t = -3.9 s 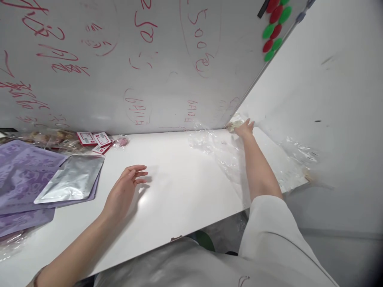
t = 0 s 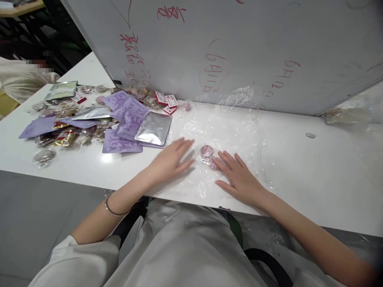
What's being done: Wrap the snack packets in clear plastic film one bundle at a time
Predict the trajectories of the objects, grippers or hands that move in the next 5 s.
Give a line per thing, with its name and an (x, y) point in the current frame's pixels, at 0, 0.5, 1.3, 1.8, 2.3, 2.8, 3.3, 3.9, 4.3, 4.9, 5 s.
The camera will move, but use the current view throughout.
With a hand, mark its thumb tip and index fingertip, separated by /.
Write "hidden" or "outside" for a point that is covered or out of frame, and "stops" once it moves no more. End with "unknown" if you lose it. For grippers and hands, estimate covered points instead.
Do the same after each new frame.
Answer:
large clear plastic film sheet: (220, 147) (215, 148) (219, 152) (219, 149) (219, 147) (219, 143) (226, 142) (224, 146) (221, 151) (215, 149) (215, 151)
silver and green foil pouch: (154, 128) (159, 125) (220, 161) (217, 158) (218, 159) (220, 154) (223, 156) (224, 161) (223, 166) (225, 152) (222, 157)
pink wrapped round snacks: (208, 155) (211, 156) hidden hidden hidden hidden hidden hidden hidden (218, 155) (215, 157)
left hand: (191, 158)/(191, 140) (161, 140)/(156, 129) (215, 183)/(217, 162) (209, 187)/(214, 165) (168, 164)/(173, 160) (173, 143)/(170, 144) (216, 149)/(216, 135) (186, 166)/(201, 161) (192, 166)/(190, 173) unknown
right hand: (215, 180)/(211, 158) (218, 182)/(219, 154) (245, 202)/(242, 184) (241, 169)/(240, 170) (281, 177)/(272, 177) (267, 153)/(267, 155) (243, 181)/(238, 158) (252, 181)/(244, 159) (255, 178)/(243, 170) (258, 151)/(252, 160) (254, 152)/(250, 160)

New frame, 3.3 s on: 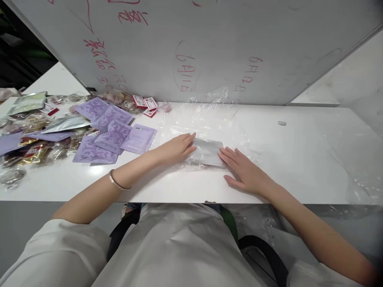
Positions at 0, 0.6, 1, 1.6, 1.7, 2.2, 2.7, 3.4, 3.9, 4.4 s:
large clear plastic film sheet: (206, 140) (205, 144) (202, 148) (198, 147) (198, 150) (203, 147) (198, 152) (203, 149) (207, 149) (197, 145)
silver and green foil pouch: (205, 153) (207, 158) (205, 162) (208, 149) (204, 154) (202, 153) (201, 152) (196, 149) (202, 150) (197, 150)
left hand: (195, 147)/(196, 134) (169, 167)/(184, 161) (173, 167)/(173, 174) unknown
right hand: (226, 174)/(218, 153) (234, 173)/(224, 153) (236, 170)/(224, 164) (235, 144)/(232, 153) (232, 146)/(230, 154) (232, 166)/(219, 151) (236, 149)/(235, 155) (198, 169)/(192, 148) (228, 146)/(236, 130) (197, 171)/(191, 141)

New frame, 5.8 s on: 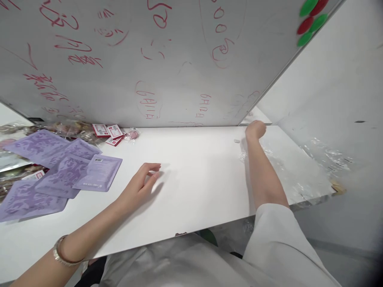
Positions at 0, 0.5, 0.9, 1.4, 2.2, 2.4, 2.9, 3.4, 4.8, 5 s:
purple snack sachet: (98, 173) (98, 173) (98, 173) (98, 173) (108, 169) (144, 179) (161, 189) (164, 199) (161, 201) (160, 201)
purple snack sachet: (63, 177) (63, 177) (63, 177) (63, 177) (63, 177) (63, 177) (76, 176) (157, 185) (155, 186) (153, 186)
clear plastic film sheet: hidden (161, 162) (163, 165) (159, 166) (155, 180) (153, 186) (154, 177) (154, 171) (150, 168) (149, 168)
heap of clear plastic film: (281, 163) (231, 166) (236, 164) (252, 163) (275, 170) stops
left hand: (158, 173)/(160, 168) (126, 153)/(139, 148) (153, 173)/(153, 167) (144, 191)/(150, 190) (103, 181)/(102, 173) (126, 193)/(137, 177) (91, 174)/(64, 166) (155, 189)/(165, 181) (153, 217)/(163, 197) (148, 204)/(163, 194)
right hand: (243, 115)/(247, 117) (179, 181)/(165, 185) (191, 186)/(175, 170) (217, 157)/(210, 152) (174, 184)/(163, 176) (163, 194)/(145, 184) (169, 203)/(161, 192) (168, 212)/(163, 196) (173, 208)/(158, 192) (171, 199)/(157, 191)

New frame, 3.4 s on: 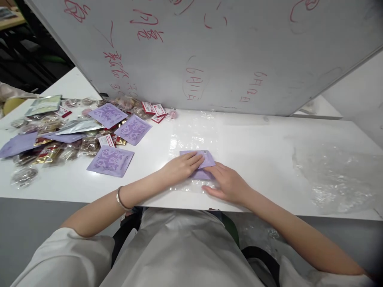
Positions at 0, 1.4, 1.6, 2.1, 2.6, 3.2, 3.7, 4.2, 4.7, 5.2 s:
purple snack sachet: (202, 174) (198, 176) (197, 175) (192, 155) (196, 169) (194, 167) (194, 156) (192, 152) (251, 130) (273, 124)
purple snack sachet: (199, 159) (194, 161) (193, 161) (192, 151) (196, 166) (194, 165) (194, 154) (192, 152) (252, 128) (273, 122)
clear plastic film sheet: (194, 147) (189, 144) (189, 145) (194, 141) (196, 154) (193, 154) (194, 153) (195, 154) (247, 133) (269, 126)
left hand: (193, 164)/(203, 158) (188, 188)/(199, 173) (186, 176)/(199, 170) (189, 145)/(191, 151) (193, 164)/(193, 150) (185, 169)/(189, 163) (189, 172)/(194, 154) (184, 158)/(188, 152) (187, 141)/(187, 136) (187, 138)/(186, 136)
right hand: (204, 186)/(200, 171) (207, 184)/(195, 168) (206, 177)/(194, 166) (196, 147)/(207, 155) (191, 157)/(195, 159) (208, 174)/(200, 165) (206, 152)/(212, 144) (204, 158)/(199, 154) (258, 136)/(255, 134) unknown

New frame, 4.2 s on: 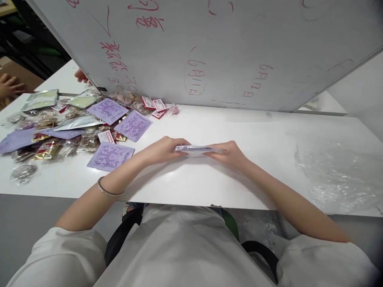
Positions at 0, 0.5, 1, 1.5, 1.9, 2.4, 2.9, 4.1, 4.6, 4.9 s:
purple snack sachet: (194, 149) (256, 125) (279, 119) (299, 114) (316, 109) (316, 109) (316, 109) hidden hidden hidden
purple snack sachet: (194, 148) (256, 123) (279, 118) (299, 112) (316, 108) (316, 108) (316, 108) hidden hidden hidden
clear plastic film sheet: (197, 151) (251, 129) (275, 122) (299, 114) (322, 108) (322, 108) (322, 108) hidden hidden hidden
small clear plastic film sheet: hidden hidden hidden hidden (216, 138) (194, 153) (197, 150) (199, 158) stops
small red and white packets: (159, 104) (159, 104) (159, 104) (159, 104) (159, 104) (157, 107) hidden (203, 170) (205, 167) (206, 164)
left hand: (186, 154)/(189, 149) (188, 137)/(188, 133) (189, 134)/(187, 132) (193, 136)/(191, 135) (189, 144)/(190, 146) (161, 102)/(145, 94) (172, 117)/(155, 103) (199, 174)/(207, 165) (200, 168)/(209, 160) (195, 165)/(200, 153)
right hand: (206, 154)/(200, 151) (261, 132)/(257, 130) unknown

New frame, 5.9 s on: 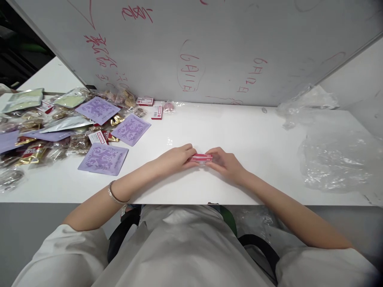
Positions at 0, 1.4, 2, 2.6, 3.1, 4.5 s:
small clear plastic film sheet: (196, 151) (195, 141) (197, 142) (198, 146) (200, 152) (194, 142)
small red and white packets: (202, 158) (201, 158) (201, 154) (202, 153) (201, 152) (197, 147)
left hand: (199, 164)/(195, 159) (197, 166)/(202, 148) (196, 162)/(199, 146) (195, 162)/(198, 146) (195, 151)/(193, 152) (196, 137)/(206, 143)
right hand: (206, 163)/(203, 155) (205, 151)/(205, 153) (203, 152)/(203, 150) (205, 149)/(206, 147) (204, 156)/(205, 155) (196, 154)/(200, 143)

